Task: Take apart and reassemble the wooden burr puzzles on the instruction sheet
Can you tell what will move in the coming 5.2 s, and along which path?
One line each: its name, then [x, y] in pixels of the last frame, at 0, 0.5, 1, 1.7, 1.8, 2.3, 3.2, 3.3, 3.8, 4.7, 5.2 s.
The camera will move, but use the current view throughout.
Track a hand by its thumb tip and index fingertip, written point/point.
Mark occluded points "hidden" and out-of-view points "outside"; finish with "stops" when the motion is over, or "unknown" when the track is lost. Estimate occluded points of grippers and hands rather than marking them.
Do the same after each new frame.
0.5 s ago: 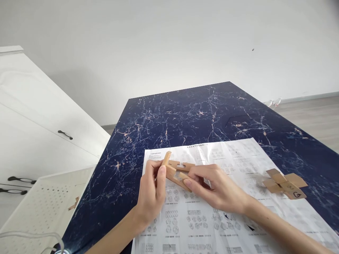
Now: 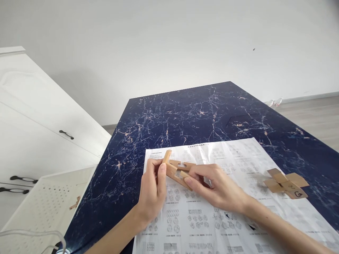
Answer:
flat wooden slat with oval slot: [166, 159] [166, 158] [165, 158] [162, 158] [163, 158] [186, 184] [185, 187] [185, 187] [189, 190] [164, 168] [165, 167]
flat wooden slat with cross notch: [182, 166] [182, 166] [182, 166] [182, 166] [182, 166] [182, 166] [182, 166] [189, 175] [190, 179] [166, 161] [164, 159]
flat wooden slat with side notch: [180, 176] [179, 176] [179, 177] [185, 158] [193, 146] [186, 157] [182, 162] [181, 164] [181, 167] [164, 153] [164, 152]
left hand: [162, 165]/[164, 170] [162, 165]/[164, 170] [162, 165]/[164, 170] [158, 161]/[159, 165] [161, 163]/[163, 169] [185, 185]/[180, 187] [189, 187]/[184, 182] [188, 186]/[184, 178] [196, 197]/[201, 180] [174, 167]/[173, 163] [174, 169]/[175, 161]
right hand: [186, 178]/[201, 190] [186, 178]/[203, 190] [186, 179]/[204, 191] [196, 162]/[207, 177] [200, 151]/[206, 166] [196, 158]/[197, 162] [193, 161]/[187, 161] [193, 162]/[186, 163] [195, 160]/[189, 165] [196, 160]/[191, 161] [196, 161]/[190, 162]

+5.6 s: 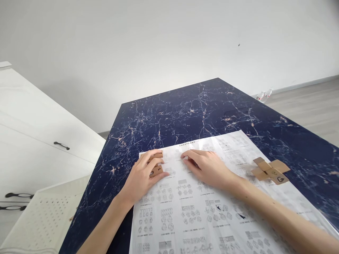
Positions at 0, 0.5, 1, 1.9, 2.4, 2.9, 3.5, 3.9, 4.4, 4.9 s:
flat wooden slat with oval slot: [156, 171] [149, 170] [147, 173] [146, 173] [142, 169] stops
flat wooden slat with cross notch: [153, 162] [149, 163] [145, 165] [144, 165] [140, 161] stops
flat wooden slat with side notch: [156, 155] [153, 154] [151, 155] [149, 156] [146, 153] stops
pale wooden block burr puzzle: [271, 170] [271, 170] [271, 170] [269, 170] [203, 159] [188, 162] [191, 166] [190, 165] [196, 172] [192, 169]
left hand: [168, 172]/[164, 165] [162, 176]/[159, 159] [162, 176]/[158, 156] [153, 166]/[152, 154] [187, 172]/[182, 151] [201, 177]/[192, 152] [204, 177]/[192, 154] [205, 175]/[189, 153] [202, 182]/[197, 159] [206, 183]/[189, 155]
right hand: [187, 159]/[182, 160] [188, 160]/[182, 160] [190, 162]/[185, 162] [279, 181]/[269, 166] [215, 162]/[210, 155] [199, 166]/[195, 159] [202, 164]/[198, 168] [201, 164]/[196, 164] [204, 167]/[198, 170] [198, 168]/[195, 169]

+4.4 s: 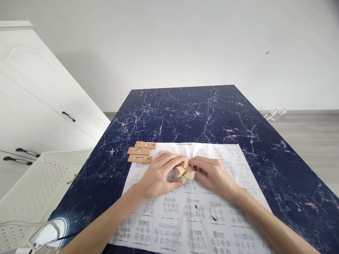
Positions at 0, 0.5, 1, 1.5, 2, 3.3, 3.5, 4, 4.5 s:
pale wooden block burr puzzle: [184, 171] [181, 168] [183, 169] [181, 163] [184, 165] [194, 152] [194, 152] [188, 162] [191, 163]
pale notched wooden block: hidden hidden hidden hidden hidden [155, 144] [155, 141] [154, 151] [154, 151]
left hand: [188, 181]/[189, 161] [190, 183]/[182, 155] [193, 186]/[185, 157] [191, 179]/[185, 158] [188, 176]/[186, 159] [159, 149]/[163, 145] [159, 148]/[163, 140] [179, 164]/[181, 156] [183, 163]/[182, 163]
right hand: [193, 169]/[187, 170] [188, 168]/[185, 168] [190, 171]/[183, 169] [188, 169]/[189, 171] [186, 176]/[182, 153] [188, 161]/[193, 144] [188, 163]/[192, 144] [184, 174]/[184, 152] [182, 171]/[186, 155]

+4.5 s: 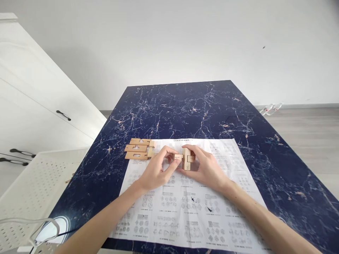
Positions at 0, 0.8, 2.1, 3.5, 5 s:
pale wooden block burr puzzle: [187, 159] [188, 160] [181, 148] [189, 143] [162, 154]
pale notched wooden block: [179, 157] [178, 158] [172, 152] [165, 142] [158, 152]
left hand: [179, 159]/[178, 159] [180, 159]/[181, 159] [176, 154]/[175, 151] [164, 147]/[161, 146] [165, 152]/[167, 149]
right hand: [179, 167]/[183, 151] [179, 167]/[184, 151] [184, 158]/[184, 151] [192, 149]/[195, 152] [190, 154]/[183, 145]

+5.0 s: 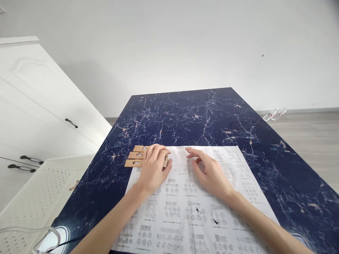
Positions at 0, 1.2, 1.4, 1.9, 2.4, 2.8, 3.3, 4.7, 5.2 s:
pale wooden block burr puzzle: [166, 161] [158, 158] stops
pale notched wooden block: [162, 159] [154, 157] stops
left hand: [169, 158]/[171, 156] [176, 185]/[174, 196] [175, 185]/[173, 196] [177, 190]/[173, 199] [176, 192]/[172, 199] [177, 192]/[171, 199] [153, 199]/[152, 210] unknown
right hand: [194, 161]/[187, 152] [195, 170]/[194, 180] [195, 171]/[196, 181] [194, 173]/[198, 183] [197, 181]/[199, 192] [208, 215]/[205, 228] [212, 213]/[207, 224] [212, 210]/[208, 220] [213, 210]/[208, 221]

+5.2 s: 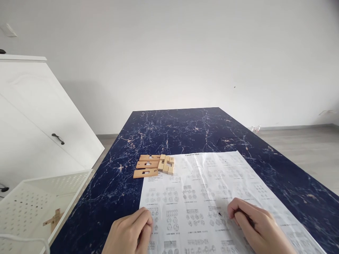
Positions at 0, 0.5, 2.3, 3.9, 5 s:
flat wooden slat with oval slot: [146, 173] [146, 173] [147, 222] [194, 217] [194, 217]
flat wooden slat with cross notch: [147, 164] [147, 164] [150, 206] [191, 203] [193, 198]
flat wooden slat with side notch: [149, 158] [149, 158] [152, 192] [192, 191] [188, 176]
right hand: [237, 210]/[234, 225] [236, 210]/[234, 224] [233, 211]/[231, 223] [233, 207]/[228, 220] [202, 198]/[207, 205]

